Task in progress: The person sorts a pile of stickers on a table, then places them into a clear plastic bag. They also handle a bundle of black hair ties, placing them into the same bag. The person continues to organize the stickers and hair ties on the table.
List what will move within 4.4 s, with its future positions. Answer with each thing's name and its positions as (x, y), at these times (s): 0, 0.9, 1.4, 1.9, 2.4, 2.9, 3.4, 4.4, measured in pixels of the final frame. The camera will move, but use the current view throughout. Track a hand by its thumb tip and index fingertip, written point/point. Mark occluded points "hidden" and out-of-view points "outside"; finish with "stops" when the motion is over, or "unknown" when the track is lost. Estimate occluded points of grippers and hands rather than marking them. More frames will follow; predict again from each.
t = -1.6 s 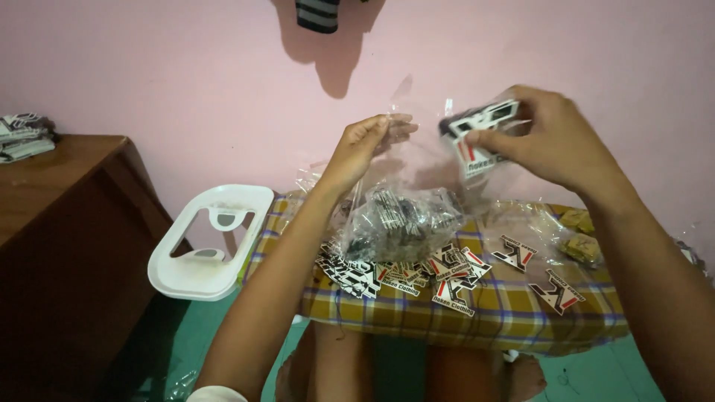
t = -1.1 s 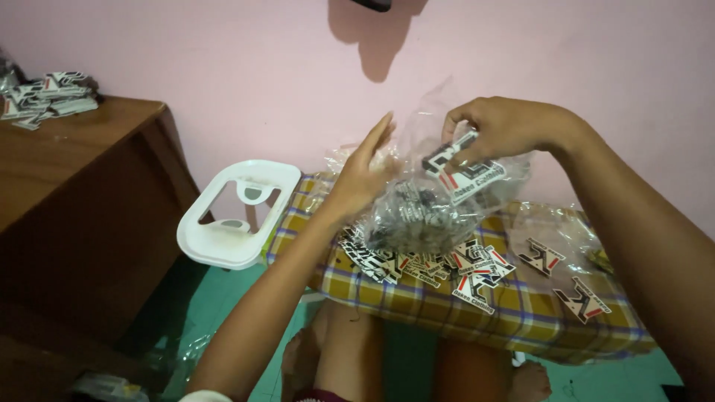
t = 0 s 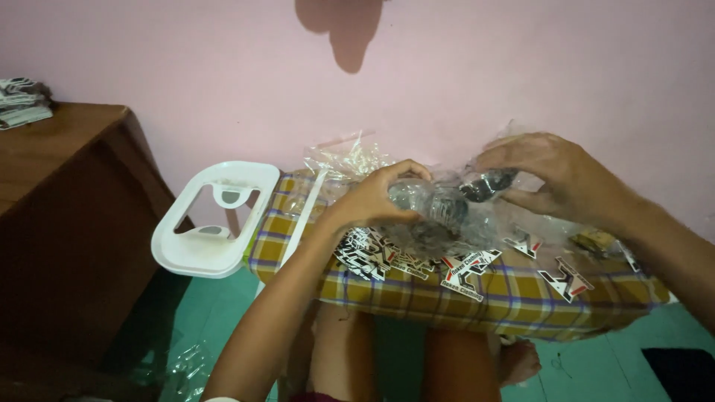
stack of printed stickers: (487, 183) (490, 212) hidden hidden hidden hidden hidden hidden
large clear plastic bag of stickers: (445, 210) (459, 219) (474, 222) (473, 229) (474, 230) (476, 233) (484, 239) (499, 242)
left hand: (424, 220)/(431, 184) (459, 187)/(465, 174) (474, 202)/(490, 171) (483, 174)/(505, 146) (440, 242)/(451, 192) (449, 249)/(464, 196) (453, 229)/(456, 220) (493, 228)/(498, 209)
right hand: (499, 200)/(480, 171) (505, 218)/(492, 203) (498, 220)/(485, 196) (517, 197)/(479, 202) (532, 247)/(505, 223) (537, 249)/(514, 238) (561, 273)/(530, 253) (528, 281)/(520, 244)

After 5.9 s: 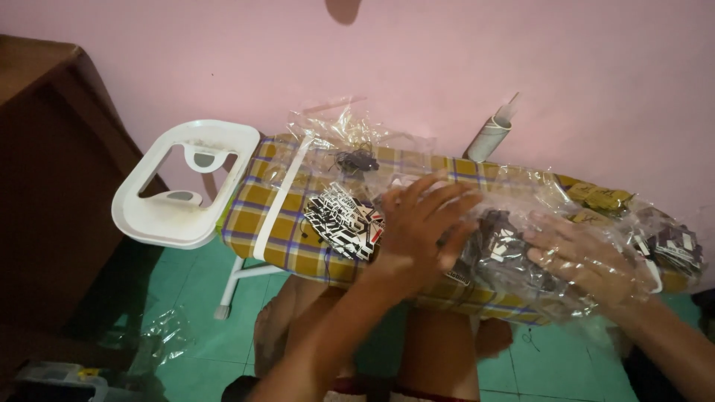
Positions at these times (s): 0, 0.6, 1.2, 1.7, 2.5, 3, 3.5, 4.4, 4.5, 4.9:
large clear plastic bag of stickers: (497, 246) (504, 239) (509, 245) (492, 229) (489, 225) (478, 216) (476, 220) (493, 208) (492, 208) (502, 216)
left hand: (469, 222)/(476, 206) (455, 230)/(469, 216) (479, 204)/(480, 200) (482, 189)/(483, 186) (523, 220)/(524, 209) (446, 209)/(422, 155) (453, 223)/(445, 162) (473, 245)/(493, 172) (470, 241)/(487, 170) (476, 245)/(495, 174)
right hand: (542, 261)/(530, 241) (540, 284)/(556, 237) (536, 282)/(546, 250) (509, 259)/(526, 223) (506, 233)/(499, 215) (525, 213)/(498, 181) (522, 220)/(496, 186) (514, 242)/(519, 225) (517, 238)/(525, 226) (507, 227)/(511, 201)

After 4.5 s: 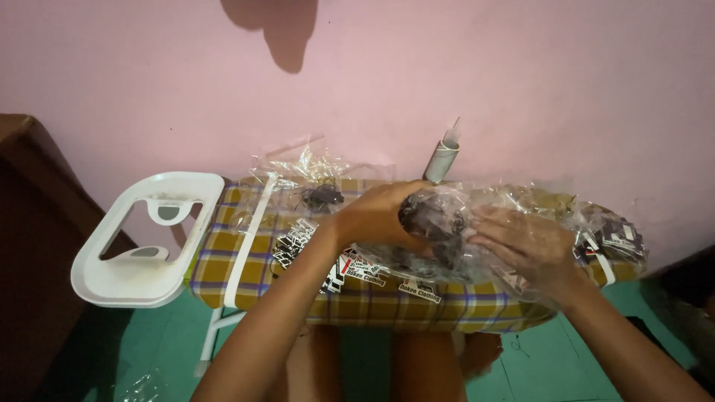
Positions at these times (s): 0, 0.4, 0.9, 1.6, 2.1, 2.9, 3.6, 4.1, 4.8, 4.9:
large clear plastic bag of stickers: (447, 228) (456, 234) (403, 204) (372, 203) (381, 212) (383, 200) (385, 206) (385, 213) (375, 201) (377, 210)
left hand: (430, 262)/(437, 193) (435, 265)/(444, 196) (406, 222)/(387, 165) (349, 232)/(314, 174) (368, 257)/(339, 177) (371, 249)/(329, 186) (378, 253)/(326, 187) (348, 234)/(320, 167) (350, 218)/(311, 171) (334, 200)/(311, 154)
right hand: (474, 253)/(478, 240) (463, 243)/(462, 219) (461, 211)/(448, 158) (398, 190)/(412, 186) (412, 224)/(430, 172) (403, 257)/(426, 170) (417, 250)/(416, 173) (432, 256)/(430, 217) (439, 211)/(424, 201) (455, 193)/(441, 170)

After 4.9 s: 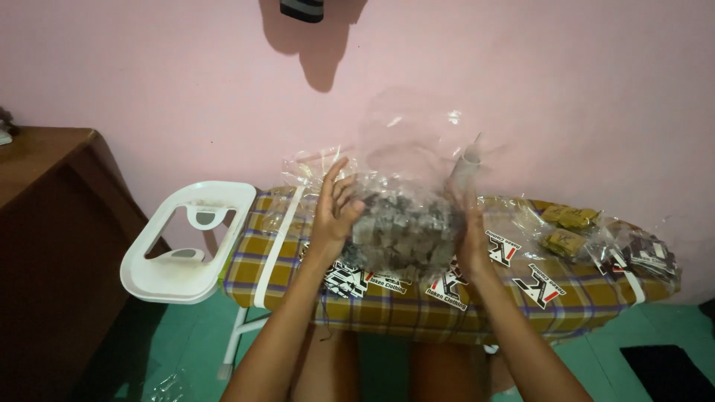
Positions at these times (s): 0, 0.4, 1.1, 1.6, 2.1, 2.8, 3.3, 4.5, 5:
large clear plastic bag of stickers: (402, 217) (397, 211) (392, 213) (403, 209) (403, 216) (400, 220) (346, 216) (441, 142) (410, 141)
small clear bag of black hair ties: (313, 185) (313, 185) (313, 185) (313, 185) (313, 185) (313, 185) (313, 185) (313, 185) (345, 174)
left hand: (363, 205)/(342, 163) (371, 224)/(342, 173) (380, 252)/(343, 197) (378, 168)/(370, 161) (382, 170)/(374, 158) (369, 263)/(337, 178) (317, 258)/(300, 231) (411, 200)/(380, 138) (361, 222)/(354, 195)
right hand: (478, 201)/(464, 181) (466, 206)/(440, 183) (463, 208)/(450, 182) (461, 165)/(463, 147) (429, 199)/(438, 177) (433, 176)/(439, 166) (386, 165)/(399, 121) (450, 160)/(464, 143) (425, 163)/(446, 153)

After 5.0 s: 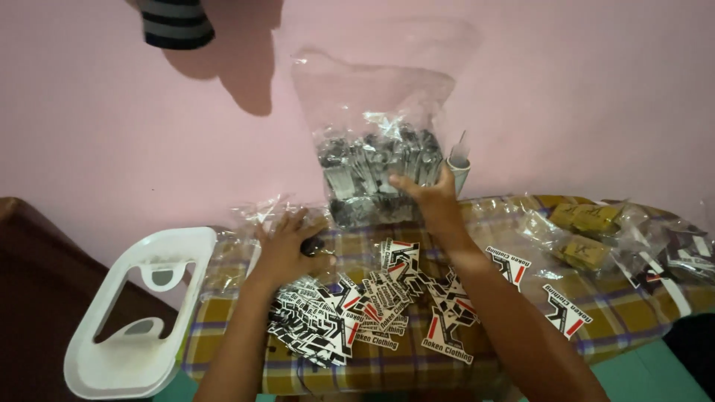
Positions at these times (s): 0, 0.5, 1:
large clear plastic bag of stickers: (380, 159) (373, 179) (383, 187)
left hand: (336, 264)/(326, 228) (337, 260)/(324, 223) (328, 247)/(316, 218)
right hand: (401, 184)/(426, 165) (386, 201)/(417, 168) (387, 201)/(450, 141)

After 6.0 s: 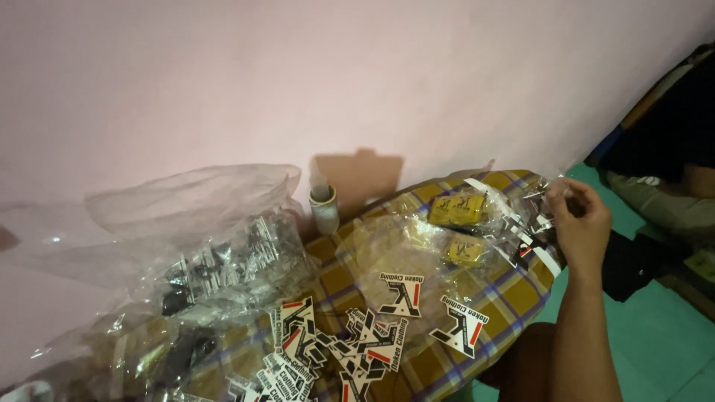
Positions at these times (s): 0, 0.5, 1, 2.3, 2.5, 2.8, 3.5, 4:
K logo sticker: (401, 295) (401, 295) (401, 295) (401, 295) (401, 295) (377, 329) (370, 350) (370, 350)
right hand: (551, 191)/(558, 183) (562, 195)/(583, 175) (479, 217)/(490, 185) (515, 200)/(525, 183) (421, 287)/(406, 259) (365, 340)/(354, 319) (377, 315)/(363, 303) (365, 359)/(352, 329)

